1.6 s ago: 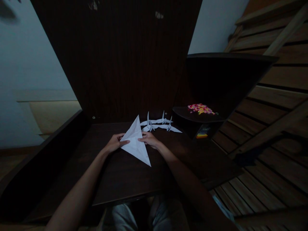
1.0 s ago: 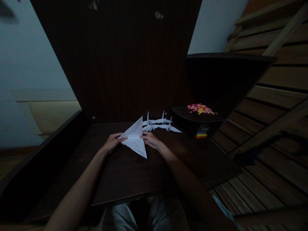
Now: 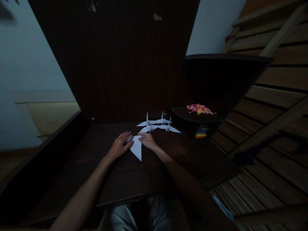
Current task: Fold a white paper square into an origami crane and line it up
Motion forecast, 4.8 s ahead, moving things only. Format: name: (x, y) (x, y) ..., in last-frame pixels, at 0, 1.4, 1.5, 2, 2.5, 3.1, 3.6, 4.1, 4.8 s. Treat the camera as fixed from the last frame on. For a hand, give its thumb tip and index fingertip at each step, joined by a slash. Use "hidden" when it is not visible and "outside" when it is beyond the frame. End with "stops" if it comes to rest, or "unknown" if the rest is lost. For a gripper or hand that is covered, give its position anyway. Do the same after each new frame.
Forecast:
white paper square: (136, 146) (133, 147) (134, 147) (131, 142) (131, 138) (131, 143) (133, 150) (133, 148) (133, 144)
left hand: (133, 142)/(133, 135) (137, 150)/(138, 139) (136, 150)/(137, 139) (134, 142)/(120, 129) (132, 139)/(131, 137) (131, 138)/(131, 136) (136, 145)/(136, 145) (136, 141)/(135, 143) (133, 138)/(130, 136)
right hand: (138, 139)/(136, 135) (138, 143)/(137, 138) (139, 142)/(138, 139) (138, 139)/(139, 138) (137, 138)/(138, 136) (138, 135)/(138, 135) (136, 138)/(137, 135) (134, 138)/(136, 140) (134, 141)/(135, 142)

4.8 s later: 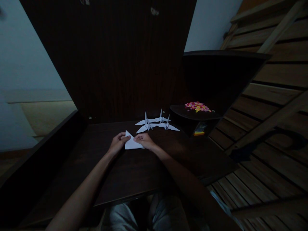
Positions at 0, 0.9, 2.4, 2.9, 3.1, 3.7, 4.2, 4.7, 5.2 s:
white paper square: (131, 142) (131, 141) (130, 134) (132, 137) (133, 136) (135, 138) (136, 134) (133, 132) (130, 134)
left hand: (131, 137)/(129, 135) (134, 144)/(133, 137) (131, 138)/(129, 135) (130, 137)/(129, 134) (132, 137)/(130, 131) (133, 139)/(131, 131) (133, 139)/(131, 132) (130, 138)/(132, 137) (127, 132)/(128, 135)
right hand: (132, 140)/(134, 140) (133, 139)/(136, 141) (139, 131)/(140, 135) (133, 138)/(136, 140) (133, 136)/(137, 139) (135, 134)/(138, 136) (139, 129)/(137, 127) (138, 132)/(139, 126) (136, 138)/(136, 132)

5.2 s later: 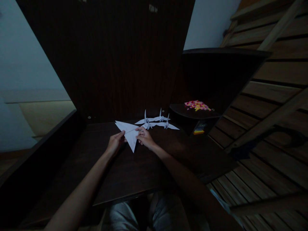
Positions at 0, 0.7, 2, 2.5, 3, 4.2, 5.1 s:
white paper square: (130, 133) (128, 134) (131, 136) (135, 138) (132, 137) (129, 131) (130, 129)
left hand: (127, 131)/(128, 134) (130, 134)/(128, 137) (120, 138)/(114, 129) (126, 142)/(122, 136) (122, 140)/(116, 129) (125, 135)/(116, 126) (121, 133)/(116, 127)
right hand: (136, 137)/(136, 131) (130, 139)/(133, 130) (141, 135)/(142, 128) (145, 133)/(146, 129) (145, 135)/(144, 132) (140, 135)/(140, 129) (141, 134)/(141, 131)

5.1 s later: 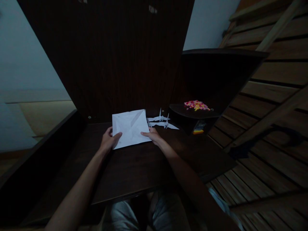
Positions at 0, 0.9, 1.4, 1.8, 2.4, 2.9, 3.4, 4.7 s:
white paper square: (130, 129) (129, 136) (128, 136) (128, 136) (128, 136) (125, 136) (124, 137) (126, 140)
left hand: (121, 133)/(116, 127) (132, 144)/(132, 138) (135, 145)/(134, 139) (134, 144)/(133, 137) (133, 144)/(133, 138) (132, 143)/(131, 137) (129, 143)/(132, 139) (134, 151)/(135, 139)
right hand: (141, 134)/(141, 131) (141, 135)/(142, 131) (140, 134)/(141, 132) (137, 135)/(138, 133) (136, 139)/(135, 137) (134, 143)/(130, 137) (132, 150)/(127, 140) (136, 142)/(133, 130)

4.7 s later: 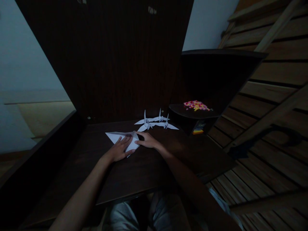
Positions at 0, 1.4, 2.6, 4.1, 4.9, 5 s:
white paper square: (126, 141) (125, 142) (134, 142) (134, 141) (133, 144) (133, 145)
left hand: (134, 151)/(135, 139) (117, 130)/(105, 127) (131, 150)/(132, 138) (132, 153)/(130, 134) (129, 147)/(133, 138) (129, 148)/(134, 139)
right hand: (136, 142)/(133, 131) (138, 142)/(130, 135) (139, 139)/(137, 137) (136, 141)/(135, 132) (135, 147)/(131, 136) (134, 150)/(131, 137)

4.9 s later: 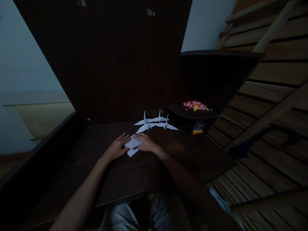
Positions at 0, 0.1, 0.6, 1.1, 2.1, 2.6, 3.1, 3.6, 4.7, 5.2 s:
left hand: (129, 147)/(132, 138) (129, 149)/(133, 140) (133, 148)/(135, 139) (134, 149)/(134, 139) (136, 152)/(135, 140) (135, 149)/(135, 142) (135, 149)/(135, 142) (135, 149)/(135, 142) (133, 154)/(133, 141) (131, 150)/(128, 139)
right hand: (135, 147)/(131, 137) (134, 151)/(131, 138) (132, 150)/(131, 139) (133, 148)/(131, 138) (134, 146)/(132, 140) (148, 131)/(149, 125) (145, 133)/(147, 125) (146, 136)/(147, 127) (134, 150)/(130, 141) (135, 148)/(131, 142)

